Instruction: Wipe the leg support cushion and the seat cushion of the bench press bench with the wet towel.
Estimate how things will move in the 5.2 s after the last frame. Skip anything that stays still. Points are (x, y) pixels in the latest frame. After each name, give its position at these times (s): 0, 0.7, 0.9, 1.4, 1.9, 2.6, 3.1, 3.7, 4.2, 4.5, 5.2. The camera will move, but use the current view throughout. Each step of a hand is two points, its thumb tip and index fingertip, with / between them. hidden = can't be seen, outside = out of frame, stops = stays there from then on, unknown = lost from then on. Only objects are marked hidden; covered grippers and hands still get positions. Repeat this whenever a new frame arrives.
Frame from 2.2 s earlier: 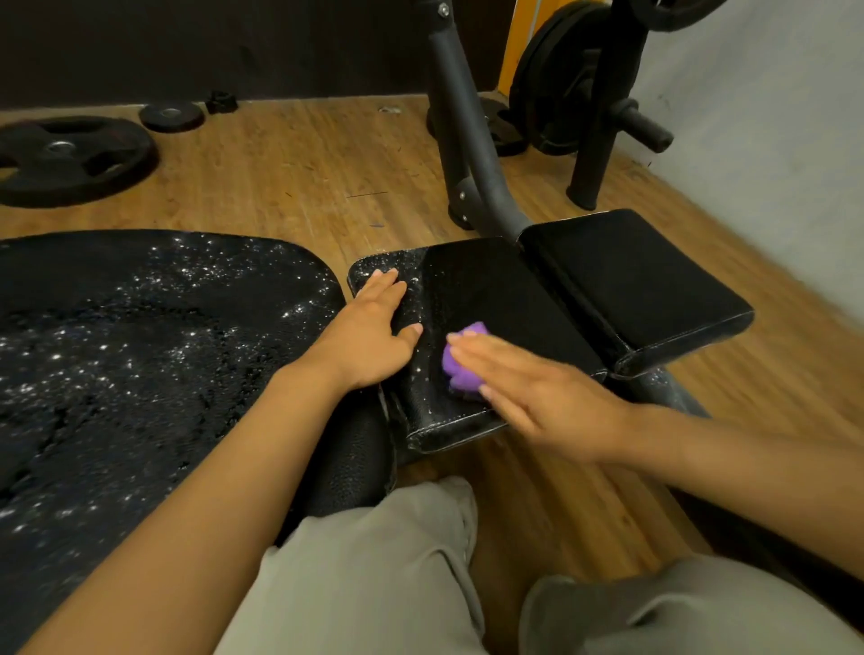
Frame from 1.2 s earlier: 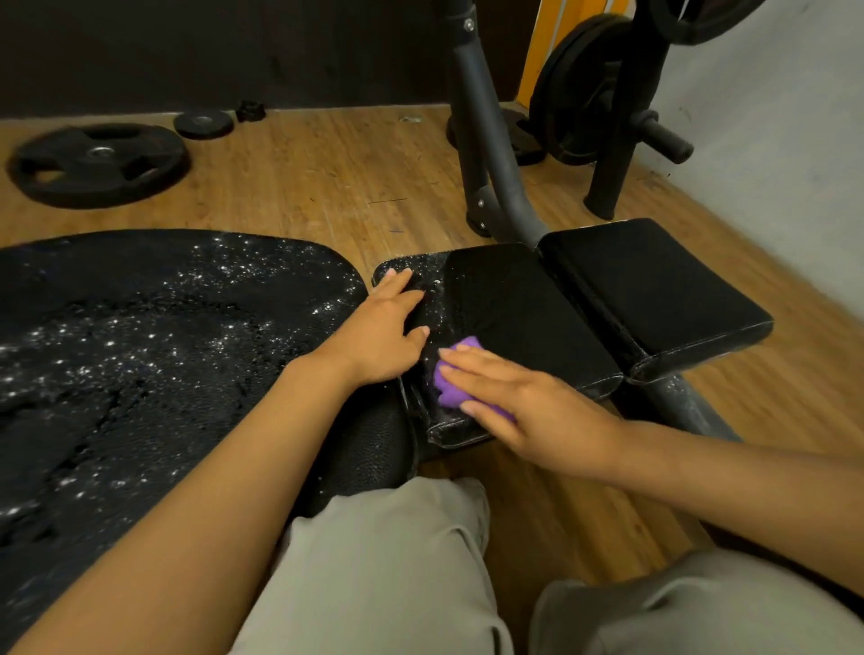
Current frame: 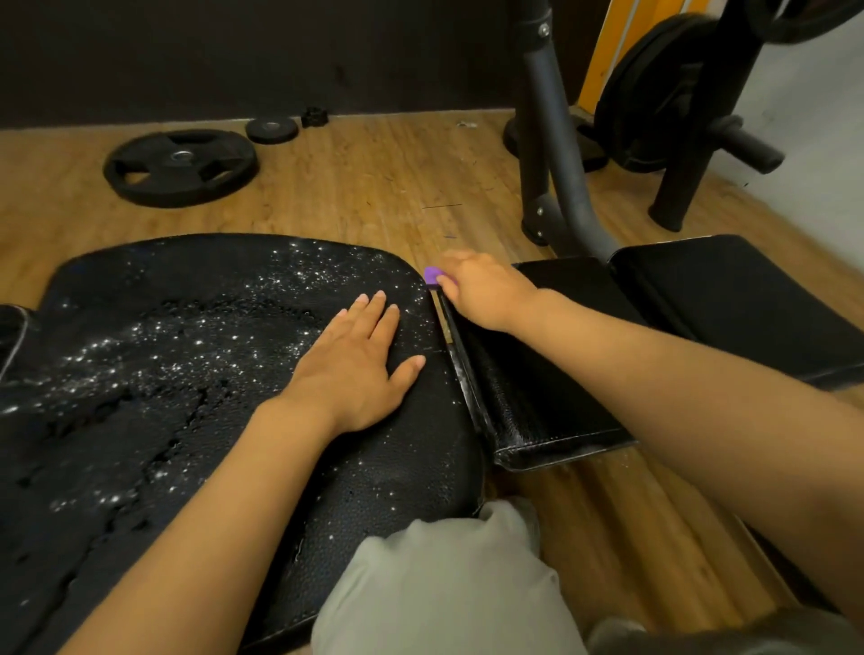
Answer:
folded purple towel: (435, 277) (487, 257) (466, 282) (448, 287) (525, 335) (530, 362) (494, 369) (507, 366) (425, 401) (386, 266) (414, 394)
left hand: (422, 349)/(395, 292) (424, 349)/(396, 292) (426, 348)/(395, 292) (429, 349)/(396, 293) (430, 349)/(395, 294) (432, 351)/(394, 294) (433, 352)/(395, 296) (428, 366)/(397, 307) (386, 386)/(368, 319) (375, 387)/(361, 315) (349, 402)/(349, 326)
right hand: (442, 278)/(445, 279) (493, 256)/(485, 249) (468, 303)/(455, 269) (449, 302)/(440, 266) (535, 364)/(507, 324) (553, 389)/(517, 354) (504, 399)/(475, 356) (506, 395)/(478, 351) (422, 417)/(430, 355) (377, 277)/(407, 261) (413, 410)/(422, 362)

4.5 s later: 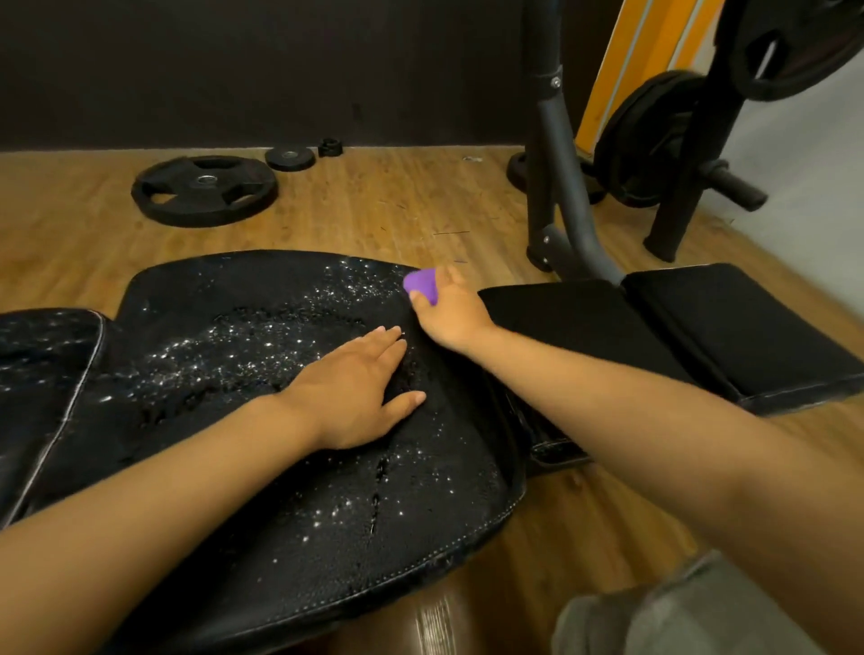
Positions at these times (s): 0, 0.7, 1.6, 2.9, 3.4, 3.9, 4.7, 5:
folded purple towel: (423, 284) (458, 395) (395, 490) (365, 513) (399, 413) (403, 294) (390, 291) (419, 300)
left hand: (426, 387)/(408, 325) (404, 399)/(398, 334) (387, 405)/(393, 343) (374, 392)/(388, 343) (375, 391)/(387, 341) (374, 391)/(383, 337) (369, 397)/(372, 356) (366, 400)/(363, 369)
right hand: (417, 292)/(440, 279) (460, 408)/(463, 367) (392, 535)/(393, 470) (372, 569)/(344, 495) (405, 446)/(392, 395) (401, 311)/(402, 283) (395, 312)/(386, 276) (426, 318)/(412, 284)

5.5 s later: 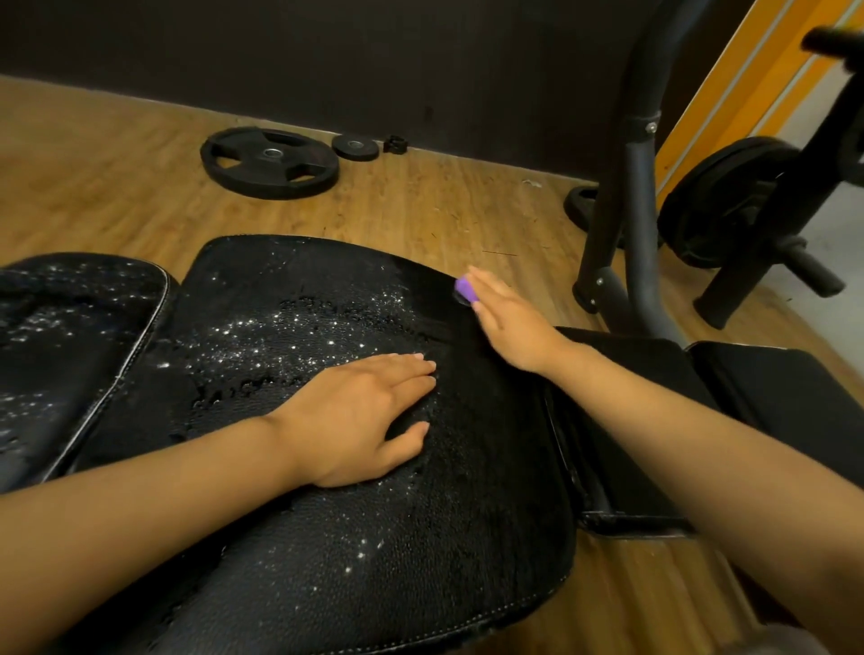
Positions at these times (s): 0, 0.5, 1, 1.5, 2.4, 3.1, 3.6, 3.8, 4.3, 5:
folded purple towel: (467, 288) (372, 262) (441, 314) (451, 423) (435, 384) (455, 461) (471, 471) (262, 533) (367, 558) (302, 560)
left hand: (424, 425)/(420, 388) (424, 427)/(423, 390) (419, 430)/(423, 407) (348, 390)/(351, 353) (286, 414)/(310, 348) (284, 409)/(304, 349) (280, 409)/(303, 350) (277, 415)/(300, 355) (273, 411)/(301, 350) (263, 416)/(294, 356)
right hand: (477, 305)/(471, 271) (376, 278)/(364, 249) (447, 338)/(425, 311) (461, 458)/(432, 411) (443, 408)/(424, 369) (445, 479)/(449, 430) (456, 492)/(462, 440) (249, 602)/(257, 519) (333, 618)/(350, 523) (291, 622)/(269, 541)

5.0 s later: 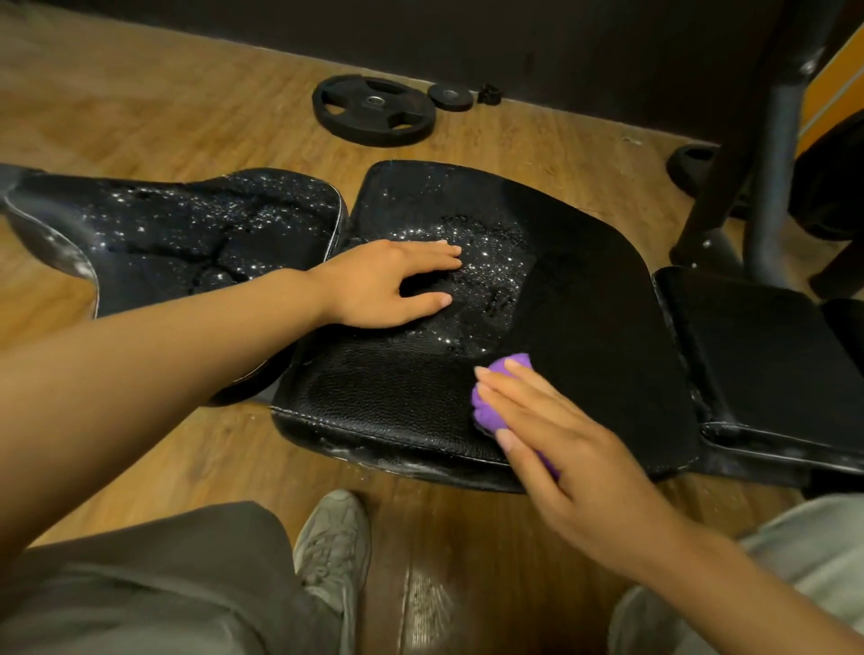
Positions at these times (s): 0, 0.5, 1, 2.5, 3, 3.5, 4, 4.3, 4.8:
folded purple towel: (501, 394) (404, 405) (500, 262) (513, 184) (491, 226) (494, 193) (419, 169) (408, 171) (391, 168)
right hand: (497, 432)/(470, 381) (421, 440)/(386, 402) (498, 278)/(489, 244) (515, 200)/(516, 190) (497, 251)/(485, 216) (501, 215)/(490, 181) (420, 180)/(412, 160) (415, 187)/(397, 165) (401, 179)/(385, 169)

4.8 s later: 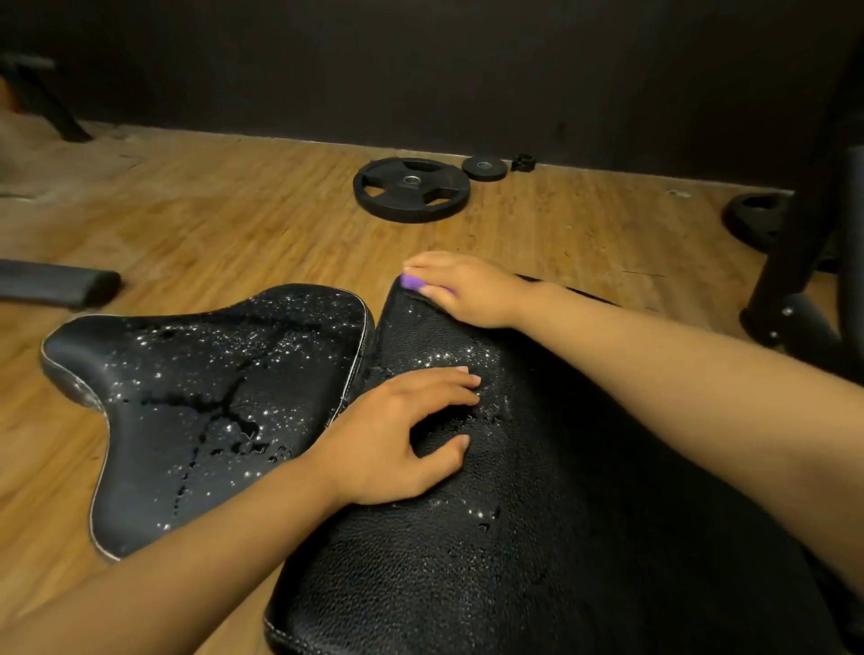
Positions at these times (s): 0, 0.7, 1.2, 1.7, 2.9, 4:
folded purple towel: (416, 280) (496, 305) (514, 452) (451, 390) (430, 312) (369, 460)
left hand: (468, 437)/(479, 395) (462, 437)/(475, 401) (394, 428)/(402, 391) (338, 457)/(348, 405) (335, 453)/(341, 407) (307, 439)/(328, 408)
right hand: (427, 291)/(411, 279) (508, 331)/(481, 297) (533, 501)/(489, 441) (437, 441)/(428, 384) (429, 327)/(419, 296) (391, 490)/(354, 471)

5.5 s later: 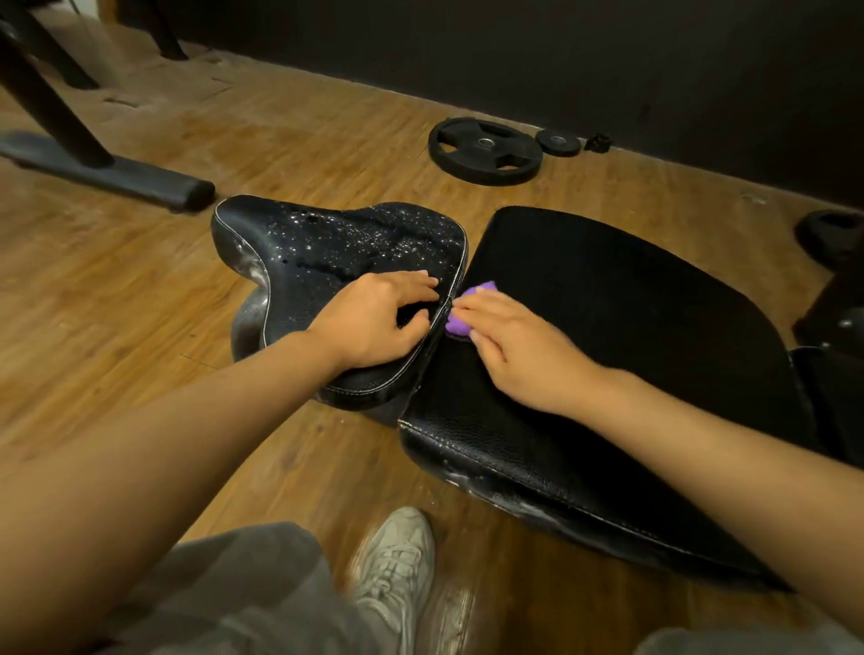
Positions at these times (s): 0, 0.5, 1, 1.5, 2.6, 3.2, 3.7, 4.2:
folded purple towel: (468, 309) (440, 348) (453, 359) (492, 366) (429, 209) (422, 252) (387, 200) (381, 199)
left hand: (424, 314)/(434, 297) (424, 316)/(435, 297) (426, 317)/(435, 298) (428, 323)/(439, 295) (356, 276)/(342, 239) (354, 282)/(340, 255) (352, 283)/(340, 259) (355, 282)/(344, 251)
right hand: (476, 330)/(456, 307) (454, 368)/(428, 363) (468, 383)/(435, 354) (489, 394)/(461, 358) (433, 217)/(434, 211) (419, 263)/(434, 236) (394, 203)/(390, 198) (387, 197)/(384, 203)

